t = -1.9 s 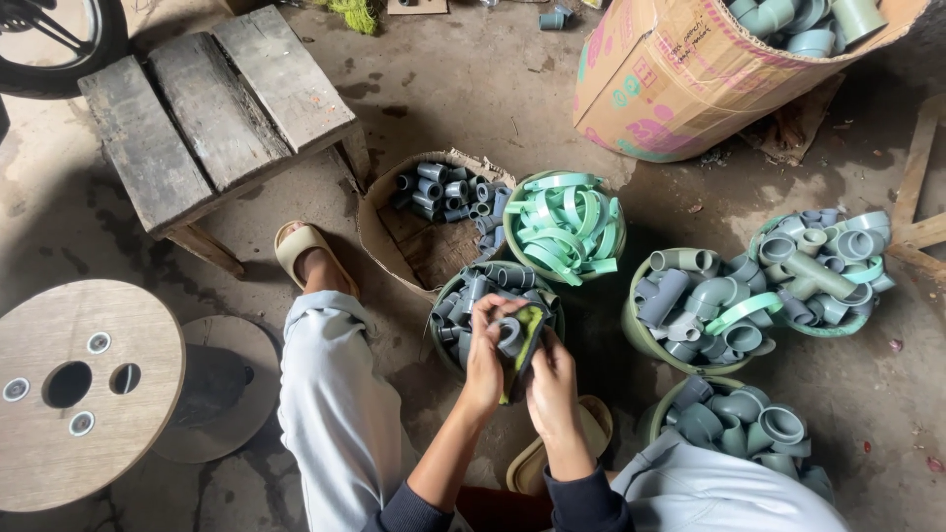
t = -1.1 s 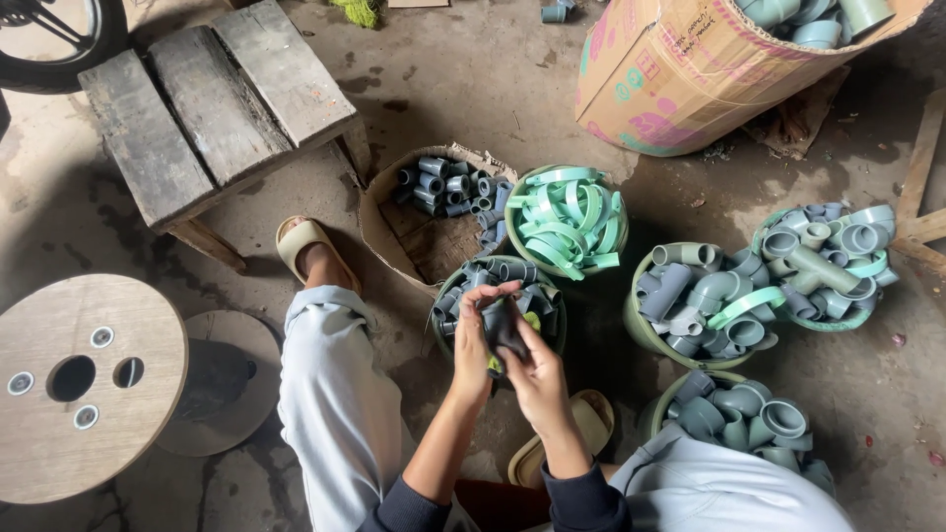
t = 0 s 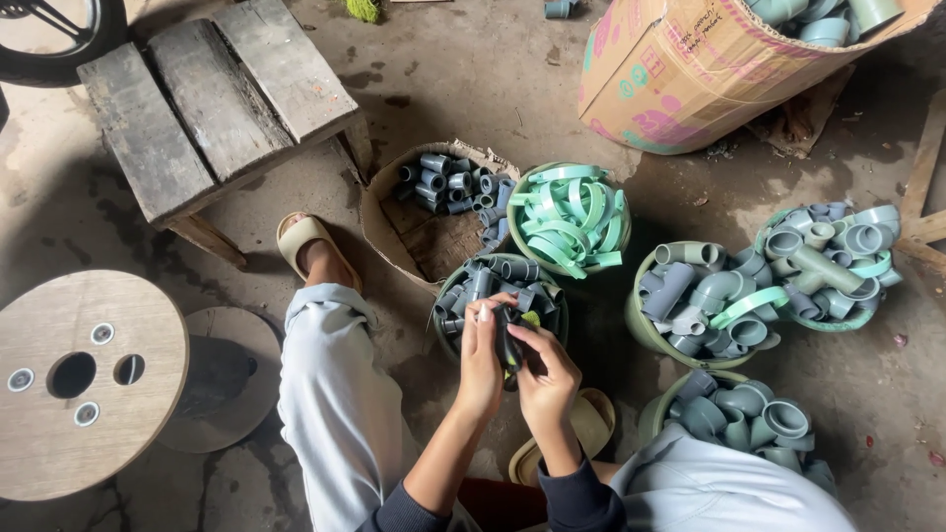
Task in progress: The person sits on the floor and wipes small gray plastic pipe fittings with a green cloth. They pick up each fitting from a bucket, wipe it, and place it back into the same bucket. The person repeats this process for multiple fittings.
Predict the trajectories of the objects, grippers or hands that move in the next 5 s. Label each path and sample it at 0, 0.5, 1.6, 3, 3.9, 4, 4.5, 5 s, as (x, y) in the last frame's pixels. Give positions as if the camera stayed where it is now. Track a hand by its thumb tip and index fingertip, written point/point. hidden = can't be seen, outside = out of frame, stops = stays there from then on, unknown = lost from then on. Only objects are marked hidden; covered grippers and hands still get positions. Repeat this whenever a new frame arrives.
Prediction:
green and dark gray cloth: (514, 343) (521, 366) (518, 361) (541, 329) (537, 331) (551, 327) (520, 343) (521, 341)
small gray pipe fitting: (500, 325) (527, 317) (523, 311) (498, 302) (516, 323) (527, 326) (518, 312) (524, 311)
left hand: (481, 309)/(498, 313) (503, 316)/(520, 285) (502, 302)/(511, 293) (503, 307)/(509, 284) (520, 319)/(517, 319) (538, 336)/(530, 313) (501, 305)/(506, 297) (500, 306)/(516, 320)
right hand: (515, 343)/(510, 324) (544, 337)/(546, 319) (540, 338)/(523, 329) (562, 325)/(570, 302) (538, 334)/(543, 320) (559, 333)/(550, 323) (528, 328)/(533, 328) (536, 330)/(541, 326)

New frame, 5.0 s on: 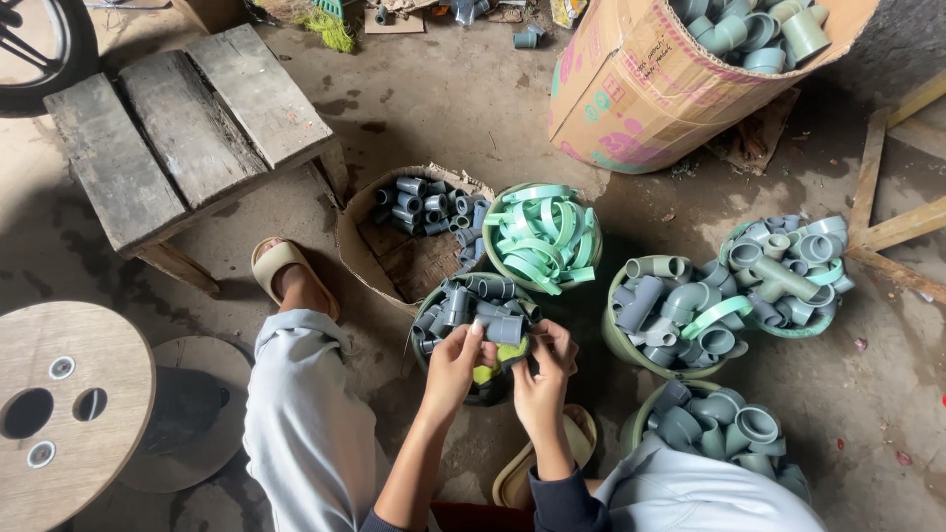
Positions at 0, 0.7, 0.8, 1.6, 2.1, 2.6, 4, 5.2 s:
green and dark gray cloth: (500, 359) (511, 354) (528, 349) (522, 338) (515, 343) (500, 346) (503, 356) (530, 371)
small gray pipe fitting: (501, 330) (505, 330) (511, 337) (498, 339) (487, 340) (483, 343) (471, 358) (477, 324)
left hand: (477, 326)/(494, 339) (496, 333)/(491, 313) (513, 348)/(506, 322) (510, 347)/(498, 320) (473, 331)/(476, 296) (473, 334)/(481, 311) (441, 325)/(483, 320) (470, 323)/(466, 309)
right hand: (514, 348)/(518, 344) (516, 345)/(519, 342) (533, 340)/(525, 329) (519, 350)/(523, 339) (507, 350)/(504, 342) (502, 355)/(494, 360) (491, 368)/(489, 365) (557, 358)/(549, 347)

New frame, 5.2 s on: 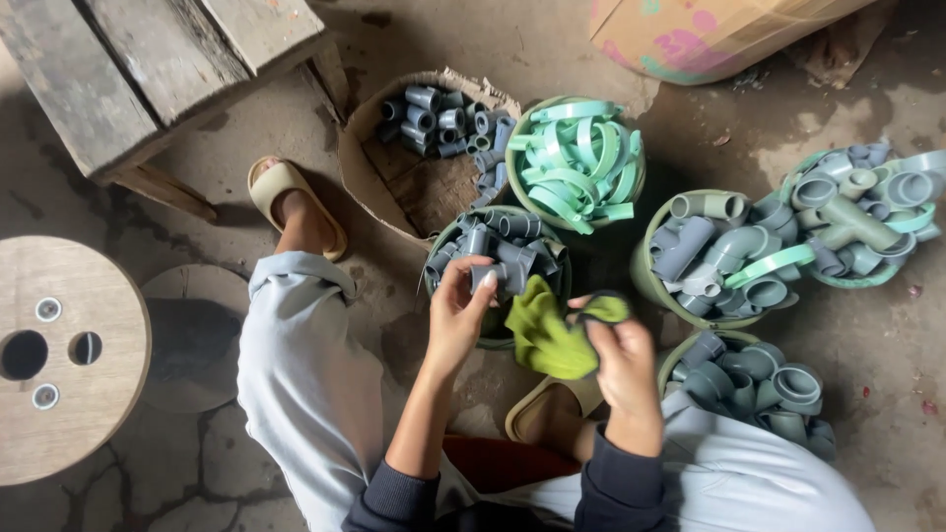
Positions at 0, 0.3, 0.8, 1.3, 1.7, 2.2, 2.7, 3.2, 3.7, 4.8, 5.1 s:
green and dark gray cloth: (556, 331) (591, 335) (556, 320) (647, 344) (582, 294) (551, 283) (553, 272) (573, 290) (557, 313) (552, 339) (564, 315)
small gray pipe fitting: (498, 276) (517, 292) (492, 283) stops
small gray pipe fitting: hidden hidden hidden hidden hidden hidden (476, 160) (517, 232) (535, 324) (545, 329) (544, 326)
left hand: (490, 277)/(487, 260) (521, 303)/(505, 279) (524, 321)/(510, 302) (536, 344)/(546, 317) (456, 276)/(459, 256) (475, 172)/(473, 176) (469, 165)/(462, 174) (491, 235)/(502, 215) (545, 339)/(547, 300) (518, 341)/(531, 303) (533, 345)/(530, 309)
right hand: (588, 319)/(580, 306) (608, 322)/(589, 288) (570, 285)/(545, 298) (651, 317)/(640, 303) (602, 294)/(630, 272) (559, 282)/(562, 272) (569, 268)/(571, 257) (591, 297)/(601, 271) (560, 312)/(567, 311) (556, 341)/(566, 341) (547, 339)/(560, 338)

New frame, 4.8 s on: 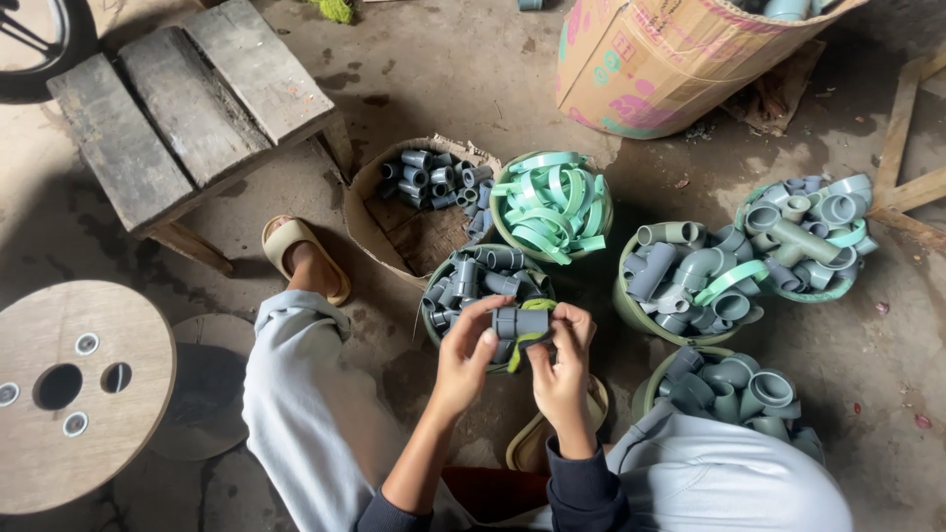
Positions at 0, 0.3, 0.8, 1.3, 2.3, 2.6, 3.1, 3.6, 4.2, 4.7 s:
green and dark gray cloth: (528, 334) (537, 314) (531, 359) (531, 315) (522, 357) (512, 345) (494, 341) (512, 332) (536, 325) (526, 334)
small gray pipe fitting: (519, 322) (519, 322) (522, 324) (539, 349) (504, 326) (482, 320) (478, 331) (492, 331) (515, 339) (500, 327)
left hand: (494, 328)/(505, 298) (510, 337)/(506, 307) (509, 333)/(504, 299) (545, 364)/(550, 343) (510, 342)/(500, 299) (451, 323)/(474, 295) (453, 315)/(483, 323) (471, 327)/(484, 311) (524, 356)/(520, 318) (491, 341)/(488, 316)
right hand: (531, 334)/(540, 336) (523, 335)/(536, 335) (534, 333)/(539, 331) (561, 313)/(546, 323) (536, 324)/(521, 315) (525, 328)/(515, 317) (485, 345)/(492, 328) (502, 339)/(503, 338) (551, 332)/(537, 327) (515, 340)/(521, 333)

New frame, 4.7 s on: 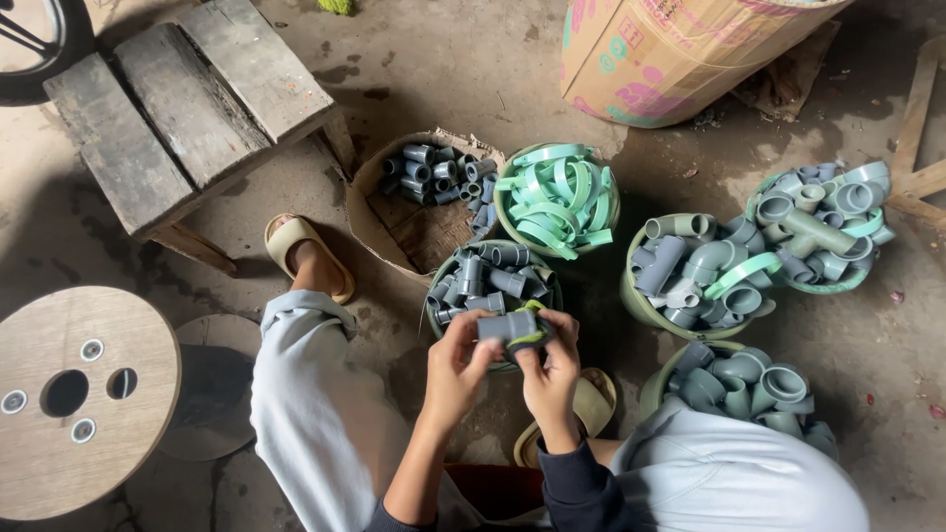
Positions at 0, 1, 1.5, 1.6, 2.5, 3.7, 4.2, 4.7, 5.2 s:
green and dark gray cloth: (532, 332) (539, 325) (521, 348) (519, 346) (540, 318) (530, 327) (524, 339) (544, 321) (528, 325)
small gray pipe fitting: (506, 327) (504, 324) (498, 326) (497, 325) (521, 333) (499, 326) (510, 322) (529, 339) (499, 324)
left hand: (496, 341)/(493, 315) (497, 339)/(486, 315) (486, 329)/(483, 334) (485, 328)/(482, 335) (525, 357)/(504, 326) (491, 330)/(491, 314) (500, 337)/(498, 306) (523, 351)/(529, 320) (486, 325)/(491, 316)
right hand: (521, 339)/(527, 331) (530, 340)/(526, 316) (532, 343)/(522, 313) (530, 341)/(520, 312) (551, 336)/(538, 311) (513, 338)/(522, 331) (526, 333)/(530, 326) (560, 324)/(551, 316) (513, 334)/(520, 329)

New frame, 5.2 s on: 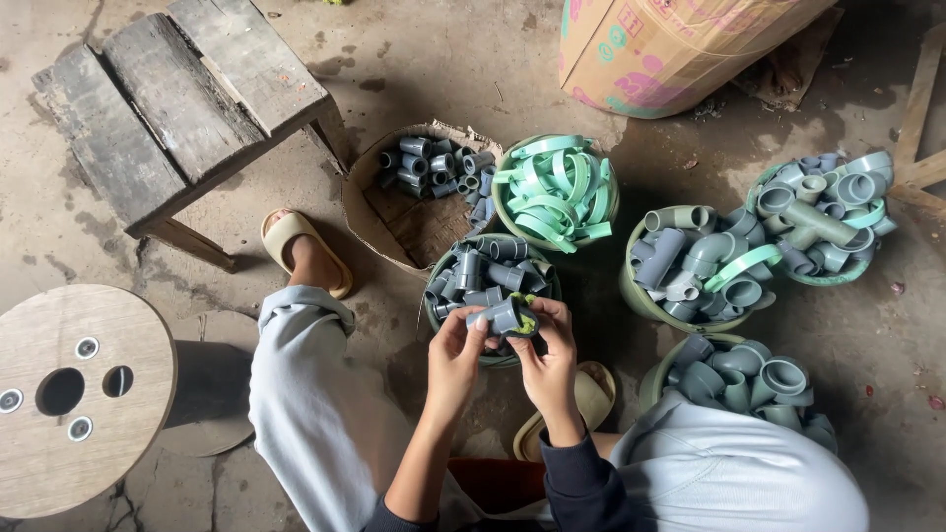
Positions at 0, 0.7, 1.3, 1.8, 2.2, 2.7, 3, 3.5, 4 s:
green and dark gray cloth: (525, 319) (511, 316) (507, 361) (548, 307) (512, 318) (516, 309) (529, 315) (520, 304) (547, 314)
small gray pipe fitting: (495, 318) (492, 323) (516, 321) (476, 323) (484, 332) (496, 321) (507, 330) (507, 319) (493, 303)
left hand: (483, 319)/(488, 310) (466, 313)/(483, 325) (502, 341)/(525, 331) (460, 320)/(464, 285) (467, 328)/(485, 338) (471, 320)/(472, 300) (507, 348)/(513, 319) (494, 329)/(487, 299) (491, 313)/(473, 297)
right hand: (509, 329)/(517, 323) (496, 336)/(509, 335) (551, 302)/(509, 319) (552, 328)/(556, 294) (486, 332)/(492, 334) (497, 334)/(511, 331) (531, 320)/(525, 316) (503, 329)/(516, 325) (586, 299)/(573, 285)

